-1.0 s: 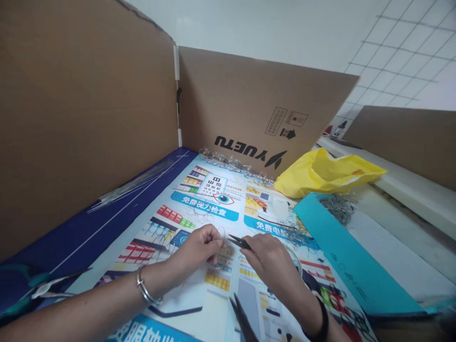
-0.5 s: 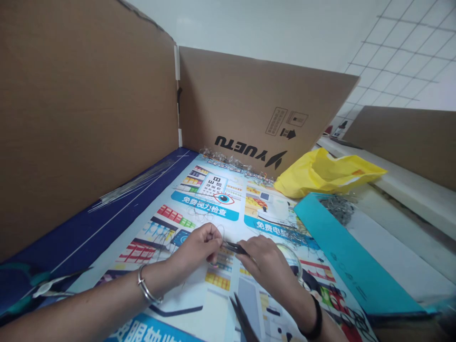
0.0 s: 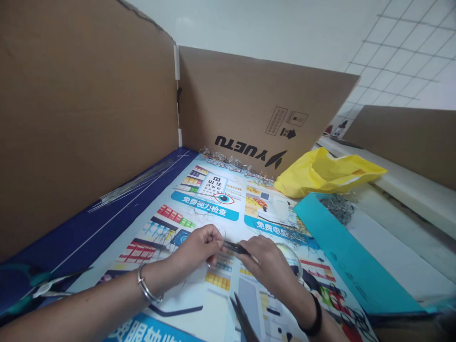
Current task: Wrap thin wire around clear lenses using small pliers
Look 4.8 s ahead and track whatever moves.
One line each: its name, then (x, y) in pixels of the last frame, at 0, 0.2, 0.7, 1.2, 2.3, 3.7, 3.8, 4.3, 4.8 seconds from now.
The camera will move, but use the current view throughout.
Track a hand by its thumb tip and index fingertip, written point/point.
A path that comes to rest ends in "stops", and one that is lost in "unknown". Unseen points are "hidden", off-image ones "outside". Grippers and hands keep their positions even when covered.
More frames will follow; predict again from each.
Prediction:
small black pliers: (239, 249) (239, 249) (237, 251) (237, 254) (239, 255) (237, 258) (236, 258) (237, 253) (223, 268)
clear lens with thin wire: (224, 249) (223, 249) (222, 252) (221, 254) (219, 261) (219, 264) (219, 264) (222, 256) (197, 218)
left hand: (224, 243)/(221, 244) (223, 244)/(221, 244) (222, 247)/(221, 243) (225, 248)/(222, 241) (230, 247)/(226, 243) (226, 251)/(225, 247) (226, 252)/(225, 247) (227, 239)/(220, 244) (197, 202)/(196, 209)
right hand: (239, 255)/(238, 247) (239, 256)/(237, 249) (237, 256)/(240, 260) (236, 259)/(241, 267) (236, 260)/(238, 268) (235, 264)/(236, 270) (235, 263)/(239, 271) (236, 260)/(246, 271) (226, 273)/(233, 277)

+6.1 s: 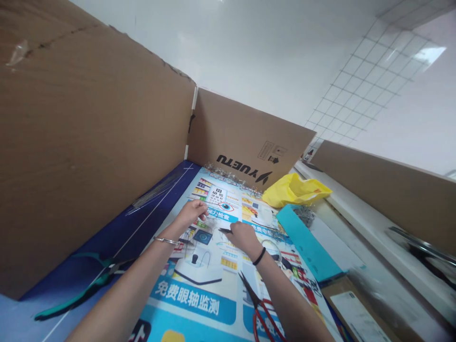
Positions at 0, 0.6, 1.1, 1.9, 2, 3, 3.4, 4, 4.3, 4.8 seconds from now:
small black pliers: (229, 232) (236, 241) (223, 238) (235, 241) (237, 239) (240, 239) stops
clear lens with thin wire: (209, 218) (210, 220) (206, 219) (219, 232) (221, 235) (231, 249) stops
left hand: (210, 207)/(207, 211) (209, 209)/(206, 214) (207, 208)/(205, 212) (218, 224)/(215, 224) (220, 228)/(218, 227) (231, 246)/(226, 245) (232, 249)/(227, 246) (232, 249)/(227, 245) (231, 249)/(227, 247) (231, 240)/(226, 245)
right hand: (231, 233)/(233, 233) (238, 244)/(240, 245) (223, 242)/(227, 242) (234, 244)/(238, 249) (237, 241)/(240, 246) (241, 242)/(244, 243) stops

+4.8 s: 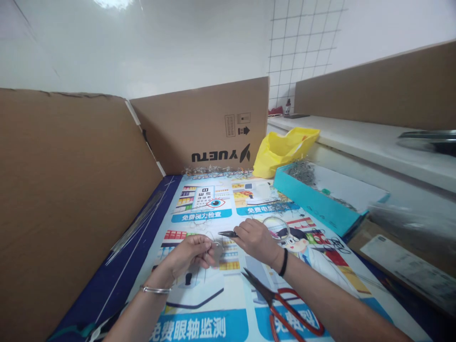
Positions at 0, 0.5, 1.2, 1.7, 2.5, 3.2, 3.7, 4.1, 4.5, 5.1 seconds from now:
small black pliers: (232, 234) (234, 236) (233, 236) (233, 234) (229, 236) (227, 245) stops
right hand: (233, 238)/(238, 235) (236, 239)/(240, 236) (234, 239)/(238, 237) (236, 236)/(239, 235) (230, 240)/(231, 236) (229, 250)/(233, 245) (229, 250)/(232, 245) (228, 251)/(232, 246) (229, 252)/(232, 246) (227, 250)/(232, 252)

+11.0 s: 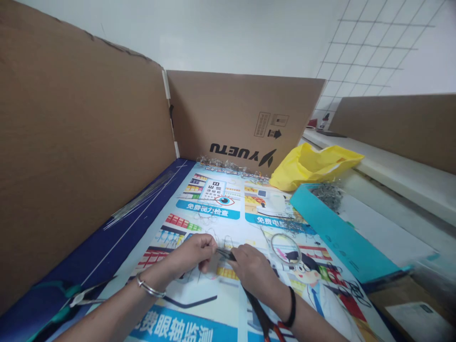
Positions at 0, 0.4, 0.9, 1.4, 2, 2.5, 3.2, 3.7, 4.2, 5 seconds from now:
small black pliers: (230, 256) (234, 252) (234, 256) (237, 251) (241, 246) (233, 259) (233, 259) (233, 260) (233, 261) (237, 256)
left hand: (218, 251)/(214, 254) (217, 241)/(213, 245) (218, 240)/(215, 247) (226, 255)/(222, 260) (220, 241)/(216, 253) (219, 240)/(216, 251) (219, 240)/(216, 249) (218, 240)/(215, 249) (218, 240)/(216, 247) (220, 243)/(217, 252)
right hand: (231, 262)/(232, 258) (232, 256)/(234, 257) (228, 259)/(232, 259) (231, 255)/(235, 256) (236, 251)/(239, 252) (226, 263)/(232, 262) (225, 264)/(231, 263) (226, 264)/(231, 263) (228, 262)/(231, 265) (233, 258)/(235, 258)

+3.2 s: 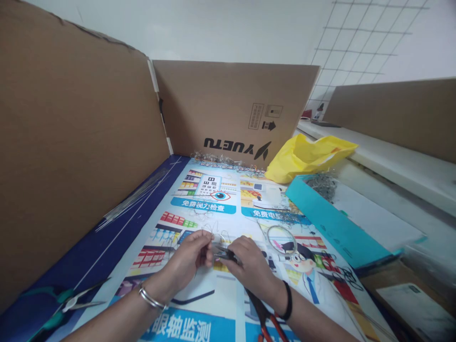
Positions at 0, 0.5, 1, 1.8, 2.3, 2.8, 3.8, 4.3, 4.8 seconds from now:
small black pliers: (229, 254) (229, 255) (230, 255) (234, 250) (235, 250) (236, 249) (238, 239) (238, 240) (242, 239)
left hand: (214, 235)/(211, 245) (213, 236)/(211, 244) (214, 236)/(212, 243) (216, 239)/(213, 248) (221, 245)/(218, 254) (221, 249)/(220, 255) (220, 244)/(219, 252) stops
right hand: (221, 259)/(228, 257) (222, 259)/(228, 258) (224, 257)/(228, 259) (230, 252)/(232, 253) (230, 251)/(232, 253) (229, 251)/(234, 253) (234, 243)/(234, 246) (235, 246)/(239, 252) (239, 244)/(245, 249)

